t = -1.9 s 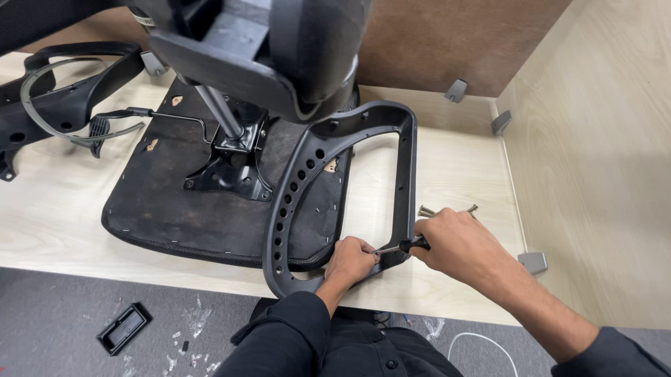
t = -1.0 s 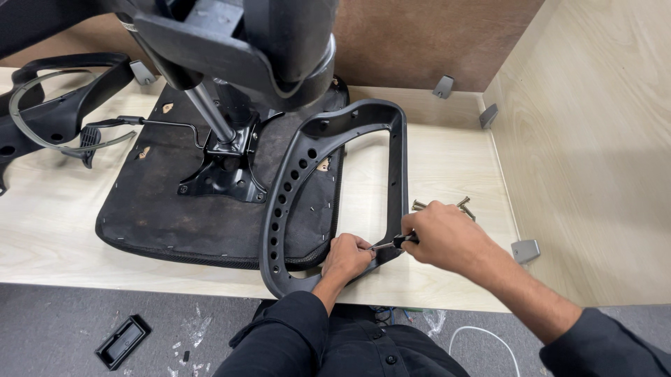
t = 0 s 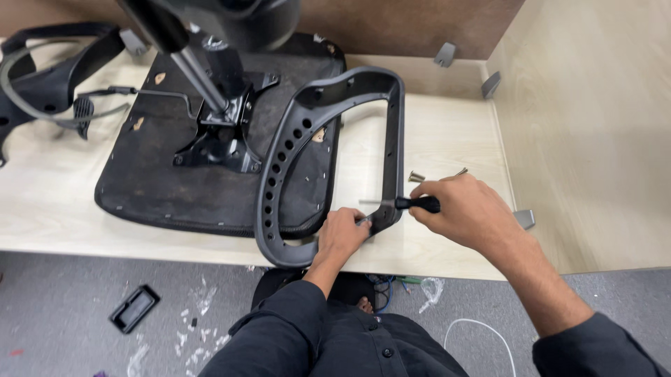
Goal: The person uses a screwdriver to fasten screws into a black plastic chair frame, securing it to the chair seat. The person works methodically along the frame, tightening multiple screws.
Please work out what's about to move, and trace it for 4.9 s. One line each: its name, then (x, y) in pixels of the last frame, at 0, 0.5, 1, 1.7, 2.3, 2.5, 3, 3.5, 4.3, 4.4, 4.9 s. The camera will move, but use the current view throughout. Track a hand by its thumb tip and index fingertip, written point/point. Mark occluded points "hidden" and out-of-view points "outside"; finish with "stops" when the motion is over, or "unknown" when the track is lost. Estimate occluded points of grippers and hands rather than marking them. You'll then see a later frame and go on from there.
black-handled screwdriver: (402, 203) (356, 198) (367, 205) (397, 209) (407, 205) (406, 205) (411, 213) (408, 216) (408, 236) (403, 238) (383, 240)
small screw: hidden (314, 182) (321, 184) (347, 183) (357, 175) (355, 175) (359, 177) (363, 185) (359, 226) (353, 230) (337, 234)
left hand: (369, 224)/(363, 218) (340, 200)/(332, 199) (318, 184)/(312, 174) (344, 176)/(348, 177) (352, 175)/(357, 175) (351, 175)/(356, 175) (354, 175)/(360, 176) (356, 182)/(360, 184) (345, 251)/(334, 234) (344, 250)/(331, 232) (326, 236)/(335, 230)
right hand: (417, 212)/(418, 199) (363, 209)/(371, 198) (377, 220)/(385, 205) (407, 225)/(412, 209) (420, 231)/(423, 210) (420, 231)/(422, 209) (421, 228)/(427, 219) (420, 236)/(425, 218) (424, 251)/(430, 232) (418, 255)/(426, 237) (400, 258)/(404, 238)

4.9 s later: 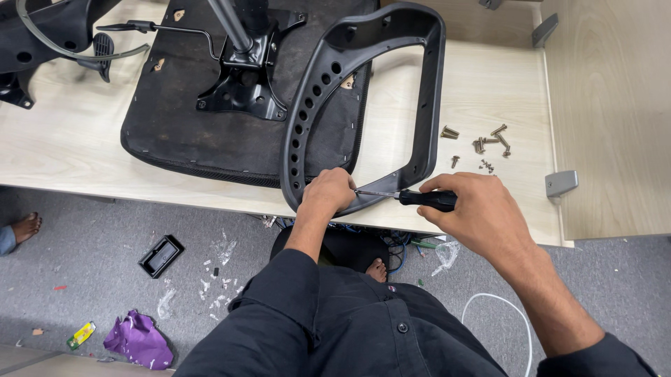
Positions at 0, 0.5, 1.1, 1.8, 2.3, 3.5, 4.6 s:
black-handled screwdriver: (407, 197) (391, 186) (386, 182) (382, 183) (384, 183) (367, 184) (373, 188)
left hand: (345, 194)/(353, 189) (343, 192)/(348, 190) (342, 197)/(341, 195) (345, 203)/(339, 195) (344, 206)/(344, 200) (339, 203)/(336, 201) (341, 207)/(339, 204)
right hand: (424, 215)/(430, 195) (407, 201)/(403, 179) (409, 187)/(404, 163) (399, 192)/(398, 163) (401, 194)/(404, 165) (378, 184)/(388, 151) (384, 194)/(386, 157)

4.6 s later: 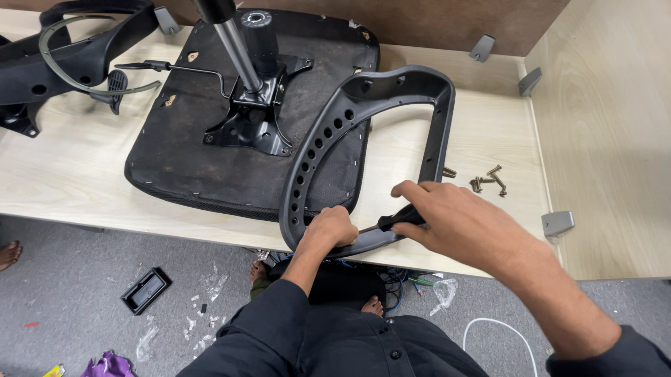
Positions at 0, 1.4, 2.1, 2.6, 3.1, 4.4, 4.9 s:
right hand: (397, 229)/(398, 194) (391, 233)/(392, 213) (395, 237)/(407, 219) (392, 237)/(402, 215) (397, 240)/(398, 211) (395, 244)/(394, 223) (390, 243)/(386, 222)

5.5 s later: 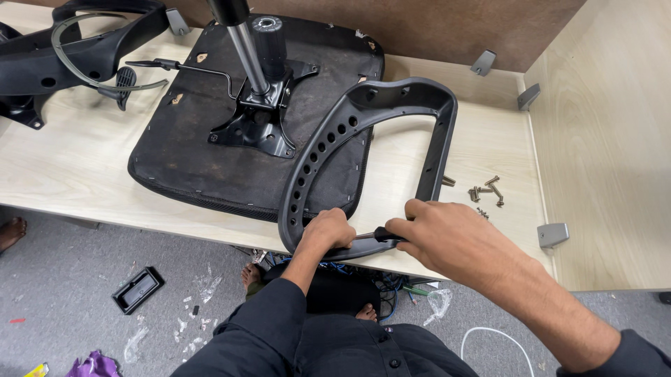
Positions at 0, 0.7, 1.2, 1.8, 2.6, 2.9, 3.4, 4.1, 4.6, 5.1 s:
black-handled screwdriver: (382, 234) (383, 234) (384, 236) (379, 234) (380, 228) (383, 225) (383, 227) (378, 226) (407, 227) (429, 225)
left hand: (346, 241)/(343, 238) (342, 244)/(347, 239) (344, 234)/(336, 243) (338, 239)/(338, 238) (338, 233)/(339, 228) (354, 243)/(342, 231) (346, 238)/(342, 233) (357, 246)/(344, 234) (358, 247)/(345, 229) (388, 230)/(388, 222)
right hand: (402, 252)/(396, 231) (405, 248)/(401, 222) (405, 251)/(401, 227) (393, 248)/(390, 231) (400, 241)/(394, 219) (399, 239)/(391, 220) (398, 235)/(407, 228) (388, 236)/(391, 228) (421, 239)/(430, 227) (444, 237)/(448, 225)

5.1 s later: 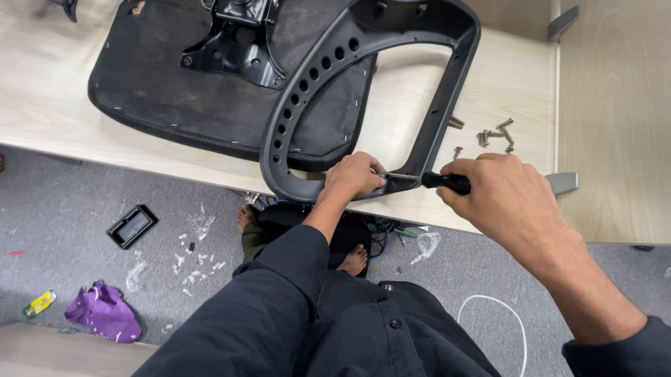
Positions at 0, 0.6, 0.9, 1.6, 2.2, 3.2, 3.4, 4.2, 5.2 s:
black-handled screwdriver: (429, 180) (428, 178) (425, 174) (423, 173) (424, 176) (451, 155) (424, 151) (452, 51) (504, 175)
black plastic armrest frame with holes: (328, 70) (326, 72) (326, 72) (324, 73) (325, 70) (329, 74) (327, 76) (303, 45) (319, 55)
left hand: (381, 184)/(382, 176) (384, 182)/(382, 178) (387, 182)/(383, 178) (383, 183)/(379, 179) (380, 184)/(376, 178) (324, 126)/(310, 96) (308, 123)/(280, 93) (303, 107)/(280, 127) (414, 126)/(409, 110)
right hand: (444, 194)/(450, 180) (457, 188)/(441, 176) (445, 186)/(432, 170) (438, 183)/(436, 158) (439, 183)/(441, 174) (412, 173)/(438, 178) (403, 178)/(430, 166) (431, 73)/(456, 60) (498, 196)/(500, 187)

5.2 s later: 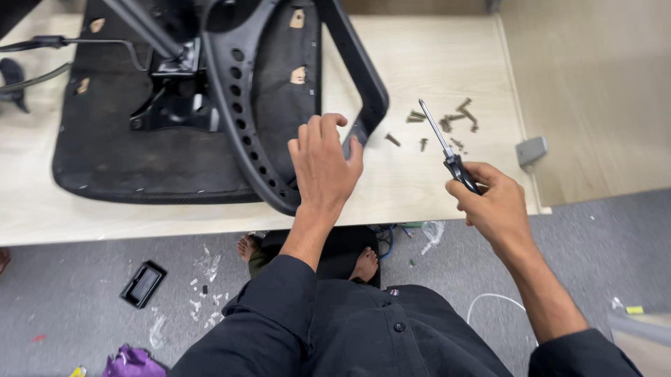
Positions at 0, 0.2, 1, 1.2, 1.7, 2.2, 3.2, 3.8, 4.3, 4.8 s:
black-handled screwdriver: (453, 162) (484, 187) (502, 202) (487, 203) (440, 185) (392, 160) (382, 159) (369, 154) (362, 165) (356, 166)
small screw: hidden hidden (478, 152) (458, 149) (393, 134) (325, 119) (306, 140) (300, 114) (300, 123) (295, 133)
left hand: (352, 137)/(342, 124) (395, 152)/(389, 141) (431, 185)/(422, 183) (440, 161)/(434, 166) (393, 125)/(398, 124) (316, 117)/(324, 116) (304, 136)/(307, 137) (296, 107)/(306, 111) (296, 115)/(307, 116) (293, 129)/(305, 129)
right hand: (451, 185)/(454, 174) (486, 206)/(491, 194) (502, 219)/(511, 210) (490, 221)/(498, 207) (450, 207)/(454, 189) (405, 183)/(410, 163) (405, 178)/(395, 157) (385, 177)/(384, 155) (378, 187)/(375, 160) (370, 189)/(371, 163)

